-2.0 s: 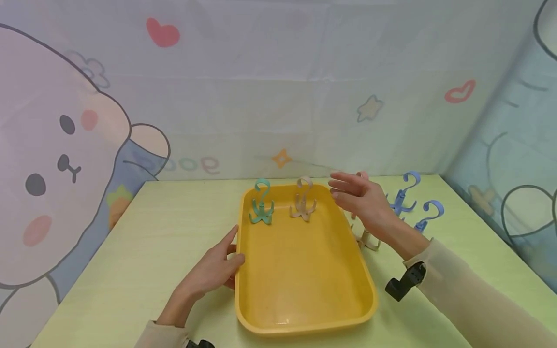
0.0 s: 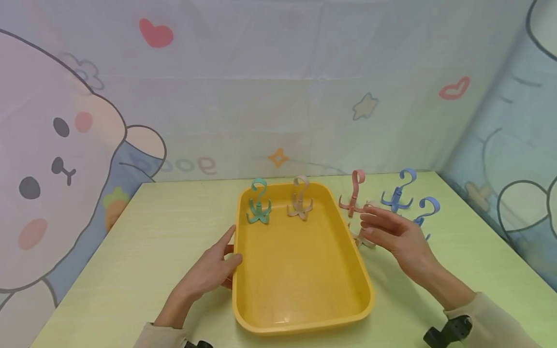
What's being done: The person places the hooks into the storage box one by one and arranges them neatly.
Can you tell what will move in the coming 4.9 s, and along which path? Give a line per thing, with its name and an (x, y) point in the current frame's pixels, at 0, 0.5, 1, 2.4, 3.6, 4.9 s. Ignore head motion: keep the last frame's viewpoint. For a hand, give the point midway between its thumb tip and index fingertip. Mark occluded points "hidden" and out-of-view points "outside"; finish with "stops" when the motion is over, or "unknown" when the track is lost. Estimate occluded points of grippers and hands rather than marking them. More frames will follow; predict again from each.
beige plastic four-prong hook: (363, 233) (363, 233) (363, 233) (364, 229) (366, 227) (350, 210)
right hand: (357, 216) (368, 222) (377, 219) (354, 213) (357, 205) (341, 188)

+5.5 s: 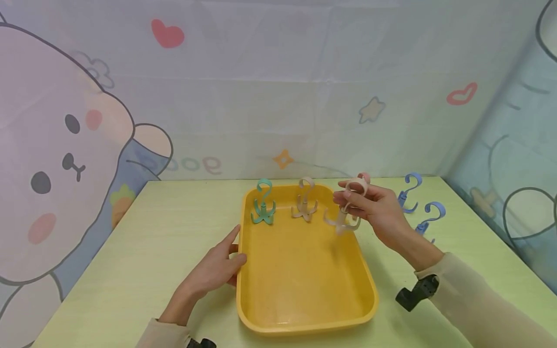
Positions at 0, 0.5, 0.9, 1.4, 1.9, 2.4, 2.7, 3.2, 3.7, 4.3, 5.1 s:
beige plastic four-prong hook: (343, 213) (326, 215) (310, 216) (296, 217) (289, 218) (284, 218) (280, 221) (275, 225) (271, 230) (266, 231) (263, 230)
right hand: (333, 190) (318, 193) (303, 194) (288, 197) (280, 198) (275, 199) (271, 201) (264, 205) (259, 210) (254, 210) (253, 210)

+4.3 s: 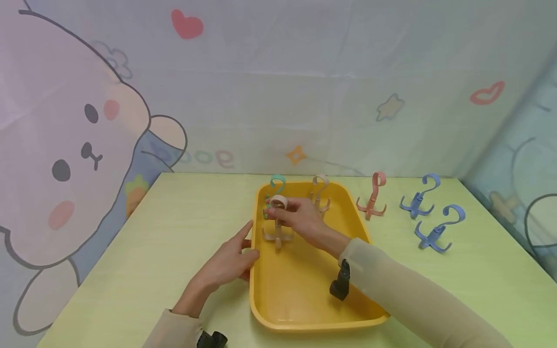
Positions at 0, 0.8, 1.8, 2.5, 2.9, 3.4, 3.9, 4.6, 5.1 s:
right hand: (267, 206) (266, 206) (284, 196) (313, 192) (331, 188) (353, 190) (371, 199) (394, 213) (411, 221)

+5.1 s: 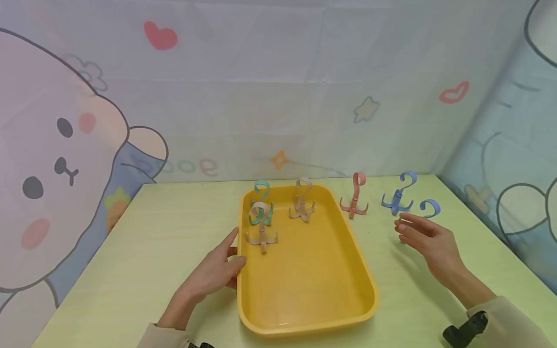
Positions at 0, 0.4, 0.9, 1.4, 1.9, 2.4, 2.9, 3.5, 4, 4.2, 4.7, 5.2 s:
blue plastic four-prong hook: (422, 217) (422, 217) (422, 217) (422, 217) (422, 217) (419, 226) (416, 225) (416, 225) (411, 224) (409, 223) (403, 220) (397, 218)
right hand: (390, 218) (403, 222) (416, 222) (423, 221) (420, 217) (410, 213) (403, 211) (405, 207) (403, 204) (400, 202) (394, 200) (388, 198)

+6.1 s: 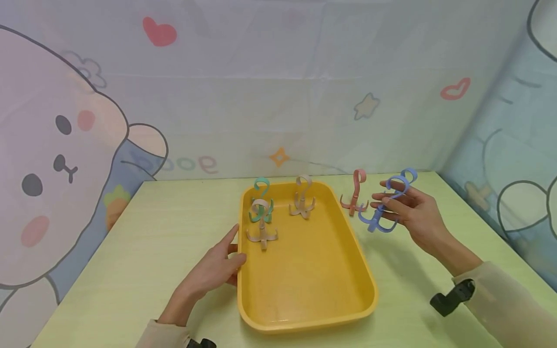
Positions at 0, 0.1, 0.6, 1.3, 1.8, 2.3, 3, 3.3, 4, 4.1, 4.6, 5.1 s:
blue plastic four-prong hook: (379, 211) (377, 211) (366, 209) (349, 207) (334, 208) (320, 209) (305, 212) (304, 213) (304, 218) stops
right hand: (373, 192) (370, 192) (359, 191) (342, 195) (325, 190) (310, 190) (297, 193) (295, 194) (295, 199) (296, 200) (297, 204) (297, 205)

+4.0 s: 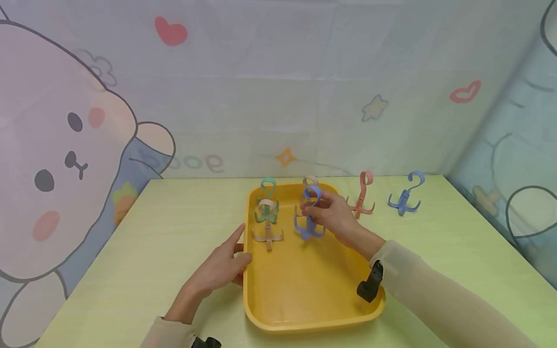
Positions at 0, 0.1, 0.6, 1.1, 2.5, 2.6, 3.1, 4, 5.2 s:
right hand: (301, 200) (302, 201) (303, 205) (303, 206) (305, 198) (305, 197) (313, 190) (350, 189) (363, 193)

